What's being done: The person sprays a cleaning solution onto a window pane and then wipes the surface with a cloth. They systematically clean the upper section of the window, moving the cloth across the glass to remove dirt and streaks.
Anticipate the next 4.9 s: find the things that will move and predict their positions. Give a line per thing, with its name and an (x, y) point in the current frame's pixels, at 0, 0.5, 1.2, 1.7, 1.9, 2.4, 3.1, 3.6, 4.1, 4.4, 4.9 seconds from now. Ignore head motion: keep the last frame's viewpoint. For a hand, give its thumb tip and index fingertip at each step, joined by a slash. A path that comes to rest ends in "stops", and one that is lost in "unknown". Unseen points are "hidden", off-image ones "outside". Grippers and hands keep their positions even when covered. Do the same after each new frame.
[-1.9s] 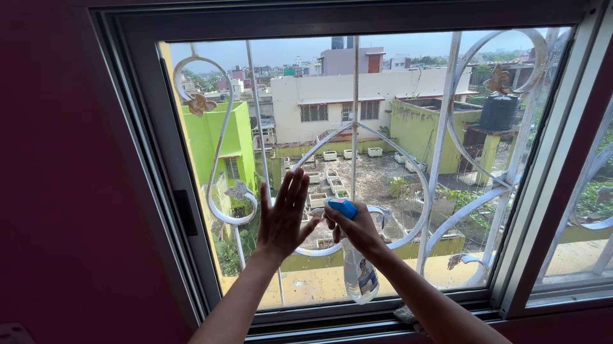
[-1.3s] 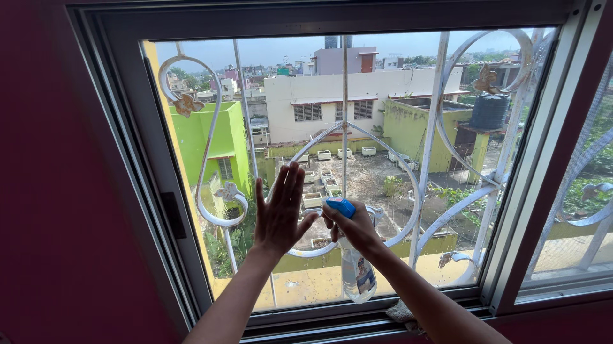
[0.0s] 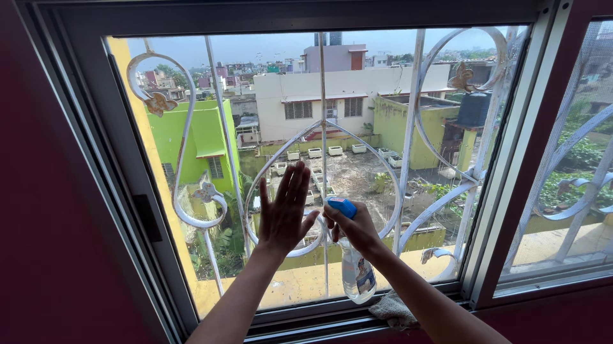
clear spray bottle with blue nozzle: (354, 255) (358, 251) (367, 252) (370, 251) (371, 251) (376, 251) (380, 246) (386, 247) (389, 248) (393, 249) (398, 247)
left hand: (317, 214)/(304, 171) (320, 224)/(307, 183) (336, 216)/(322, 173) (337, 213)/(329, 171) (342, 246)/(335, 201) (344, 218)/(333, 177) (349, 230)/(337, 188) (350, 223)/(343, 180) (358, 240)/(353, 197) (363, 227)/(357, 183) (362, 246)/(356, 203)
right hand: (328, 208)/(328, 220) (333, 203)/(334, 214) (341, 205)/(343, 217) (344, 205)/(345, 216) (346, 205)/(346, 215) (351, 204)/(350, 215) (357, 199)/(356, 212) (363, 201)/(359, 211) (366, 203)/(362, 214) (369, 203)/(365, 213) (376, 201)/(373, 213)

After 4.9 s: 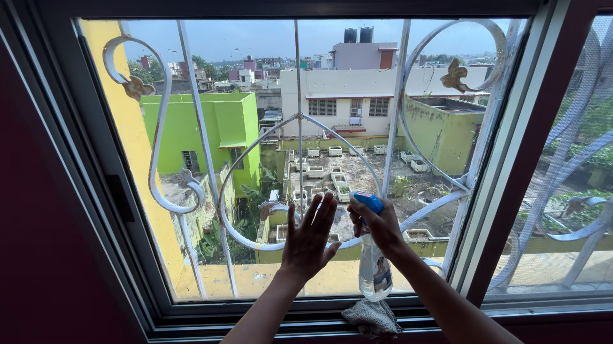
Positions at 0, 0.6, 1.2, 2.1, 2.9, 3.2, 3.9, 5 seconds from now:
clear spray bottle with blue nozzle: (373, 250) (378, 250) (382, 249) (381, 245) (378, 247) (385, 247) (403, 250) (415, 253)
left hand: (339, 246)/(334, 201) (353, 227)/(351, 182) (353, 216)/(347, 170) (349, 230)/(345, 186) (350, 234)/(347, 189) (356, 233)/(353, 188) (355, 235)/(349, 189) (372, 220)/(371, 174)
right hand: (354, 201)/(352, 213) (359, 199)/(357, 211) (364, 198)/(361, 209) (361, 201)/(361, 210) (365, 204)/(363, 211) (371, 207)/(369, 214) (384, 201)/(381, 212) (392, 202)/(389, 214)

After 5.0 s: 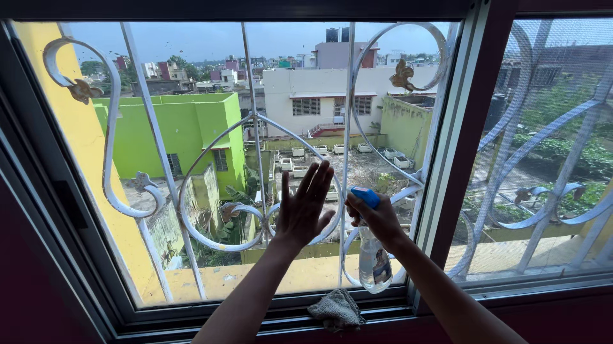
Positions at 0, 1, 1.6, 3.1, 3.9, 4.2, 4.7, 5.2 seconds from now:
clear spray bottle with blue nozzle: (372, 244) (378, 244) (380, 245) (396, 251) (401, 253) (403, 252) stops
left hand: (333, 214)/(329, 169) (339, 225)/(335, 182) (342, 240)/(346, 196) (356, 218)/(356, 175) (357, 250)/(365, 206) (366, 216)/(367, 172) (364, 244)/(367, 201) (362, 236)/(369, 192)
right hand: (350, 196)/(348, 208) (355, 196)/(354, 208) (359, 198)/(357, 207) (375, 202)/(373, 213) (383, 203)/(380, 214) (386, 201)/(383, 213) stops

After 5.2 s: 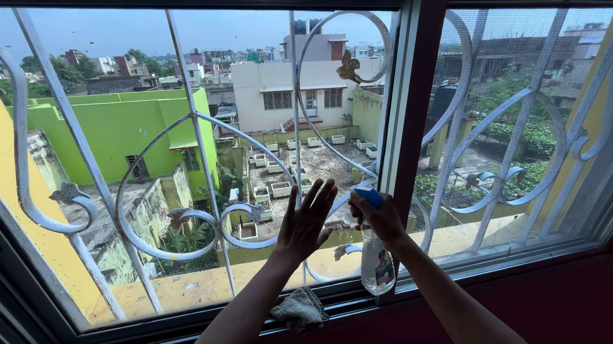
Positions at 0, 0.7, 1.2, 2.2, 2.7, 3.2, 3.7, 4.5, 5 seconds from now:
clear spray bottle with blue nozzle: (375, 245) (379, 241) (380, 243) (381, 248) (381, 249) (386, 250) (350, 252) (240, 281) (212, 291)
left hand: (331, 231)/(334, 187) (342, 221)/(344, 176) (348, 230)/(350, 185) (353, 236)/(358, 192) (356, 224)/(371, 182) (354, 224)/(364, 182) (303, 236)/(305, 194) (201, 272)/(192, 229) (167, 286)/(150, 250)
right hand: (354, 195)/(351, 207) (360, 191)/(358, 201) (364, 191)/(363, 204) (366, 192)/(371, 207) (367, 195)/(369, 207) (370, 197)/(371, 210) (329, 208)/(333, 218) (214, 243)/(222, 249) (180, 262)/(189, 263)

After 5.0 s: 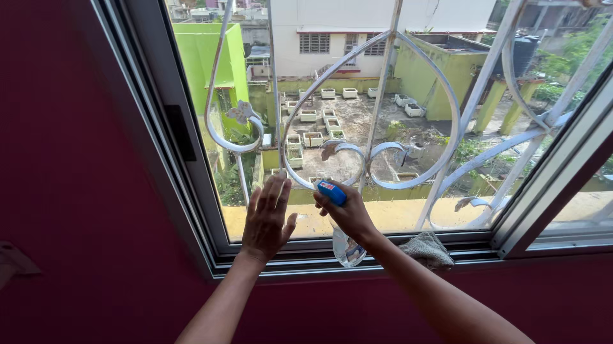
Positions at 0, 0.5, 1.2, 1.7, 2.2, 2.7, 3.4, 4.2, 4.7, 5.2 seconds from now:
clear spray bottle with blue nozzle: (343, 225) (332, 224) (305, 240) (303, 244) (306, 246) (304, 247) (307, 256) stops
left hand: (295, 215)/(288, 180) (264, 184)/(271, 201) (247, 186)/(267, 199) (230, 190)/(256, 200) (225, 193)/(251, 204) (237, 187)/(266, 197) (233, 203)/(259, 215) (232, 214)/(254, 225) (234, 196)/(259, 208) (242, 196)/(263, 206)
right hand: (316, 195)/(317, 196) (301, 196)/(303, 202) (273, 210)/(278, 214) (269, 211)/(277, 218) (267, 213)/(276, 221) (269, 213)/(274, 220) (264, 227)/(277, 236) (267, 236)/(282, 243) (269, 230)/(283, 238) (270, 228)/(283, 238)

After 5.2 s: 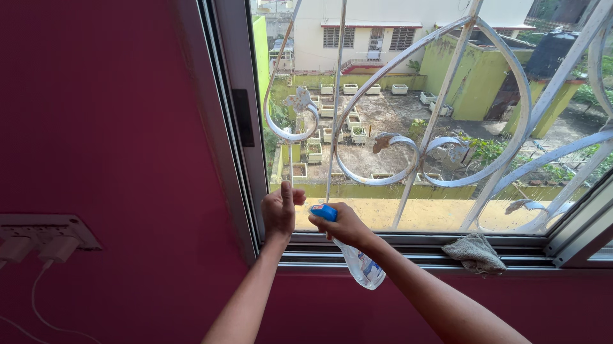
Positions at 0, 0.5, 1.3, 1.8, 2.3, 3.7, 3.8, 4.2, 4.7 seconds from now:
clear spray bottle with blue nozzle: (351, 247) (356, 246) (368, 249) (373, 248) (376, 251) (392, 254) (392, 254) (391, 253) (397, 245)
left hand: (284, 183)/(301, 195) (291, 188)/(306, 202) (293, 190)/(308, 202) (302, 168)/(320, 181) (304, 205)/(316, 226) (319, 180)/(332, 197) (319, 182)/(331, 200) (322, 188)/(334, 206) (327, 172)/(340, 187)
right hand: (310, 217)/(321, 228) (315, 215)/(324, 225) (326, 217)/(338, 228) (334, 213)/(340, 223) (338, 215)/(346, 226) (350, 216)/(357, 227) (350, 216)/(358, 227) (352, 215)/(358, 226) (359, 204)/(366, 217)

